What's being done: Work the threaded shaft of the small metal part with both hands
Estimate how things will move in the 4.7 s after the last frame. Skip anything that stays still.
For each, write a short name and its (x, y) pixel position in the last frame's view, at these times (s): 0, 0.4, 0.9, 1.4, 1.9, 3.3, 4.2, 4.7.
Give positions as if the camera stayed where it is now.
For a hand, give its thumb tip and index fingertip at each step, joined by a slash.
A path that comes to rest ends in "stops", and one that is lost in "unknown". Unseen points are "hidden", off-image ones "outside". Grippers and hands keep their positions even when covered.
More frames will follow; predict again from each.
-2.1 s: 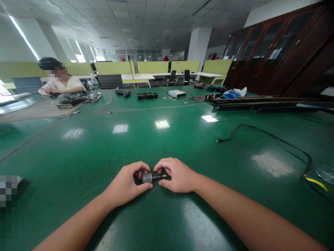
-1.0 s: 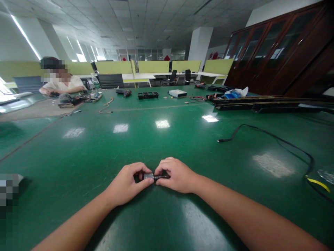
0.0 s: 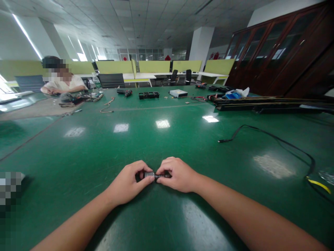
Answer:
small black coil spring: (160, 176) (161, 176) (163, 176) (164, 176) (164, 177) (168, 175) (172, 174) (158, 178)
right hand: (158, 181)/(157, 179) (160, 181)/(158, 179) (162, 180)/(162, 178) (162, 181)/(163, 179) (163, 179)/(161, 177) (167, 179)/(164, 177) (171, 177)/(169, 176) (165, 184)/(153, 168)

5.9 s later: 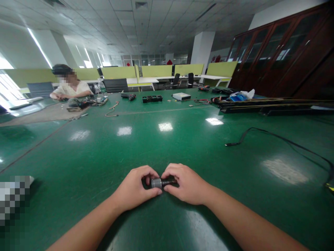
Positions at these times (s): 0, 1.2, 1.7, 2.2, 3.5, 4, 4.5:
small black coil spring: (166, 182) (166, 184) (167, 185) (169, 184) (176, 183) (182, 182) (167, 185)
right hand: (167, 188)/(163, 182) (165, 189)/(163, 186) (167, 189)/(165, 187) (168, 188)/(167, 187) (176, 186)/(174, 184) (183, 185)/(181, 184) (171, 190)/(161, 180)

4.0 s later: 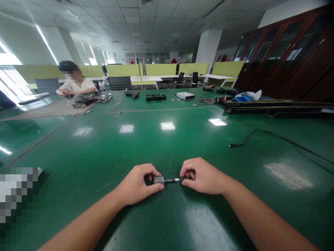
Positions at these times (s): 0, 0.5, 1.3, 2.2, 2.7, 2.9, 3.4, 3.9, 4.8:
small black coil spring: (184, 180) (169, 182) (169, 180) (169, 180) (170, 180) (171, 180) (172, 179) (174, 180) (179, 179)
right hand: (185, 183)/(183, 181) (173, 187)/(164, 177) (170, 187)/(166, 182) (168, 184)/(165, 181) (171, 185)/(167, 182) (172, 185)/(168, 182) (173, 184)/(170, 181) (176, 183)/(174, 181) (180, 182)/(178, 181)

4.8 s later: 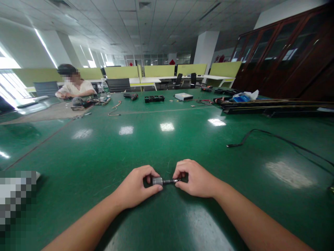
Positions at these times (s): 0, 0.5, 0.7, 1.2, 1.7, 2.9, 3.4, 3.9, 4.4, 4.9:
small black coil spring: (177, 181) (183, 177) (182, 179) (167, 181) (167, 182) (168, 182) (169, 183) (171, 183) (175, 182) (183, 178)
right hand: (178, 184)/(176, 183) (183, 179)/(181, 179) (182, 181)/(179, 181) (172, 185)/(164, 174) (169, 189)/(166, 182) (165, 188)/(163, 185) (166, 188)/(165, 185) (170, 189)/(168, 186) (175, 186)/(174, 185) (182, 182)/(180, 181)

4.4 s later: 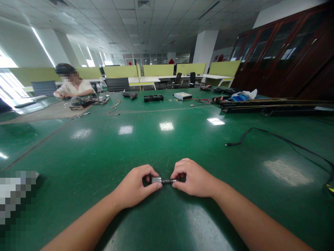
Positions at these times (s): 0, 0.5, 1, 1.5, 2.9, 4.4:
small black coil spring: (174, 181) (182, 177) (166, 181) (166, 181) (167, 182) (173, 181)
right hand: (174, 185)/(173, 183) (181, 180)/(179, 180) (171, 184)/(163, 176) (170, 187)/(164, 180) (167, 186)/(164, 185) (174, 186)/(173, 185)

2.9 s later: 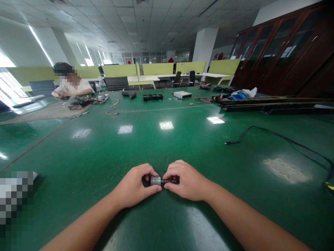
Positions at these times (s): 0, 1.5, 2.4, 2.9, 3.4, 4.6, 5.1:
small black coil spring: (166, 181) (173, 180) (176, 178) (181, 177) (165, 180) stops
right hand: (166, 186)/(164, 184) (173, 185)/(172, 184) (176, 182)/(175, 181) (181, 179)/(180, 179) (171, 186)/(163, 176) (164, 184)/(162, 181) (166, 185)/(162, 182)

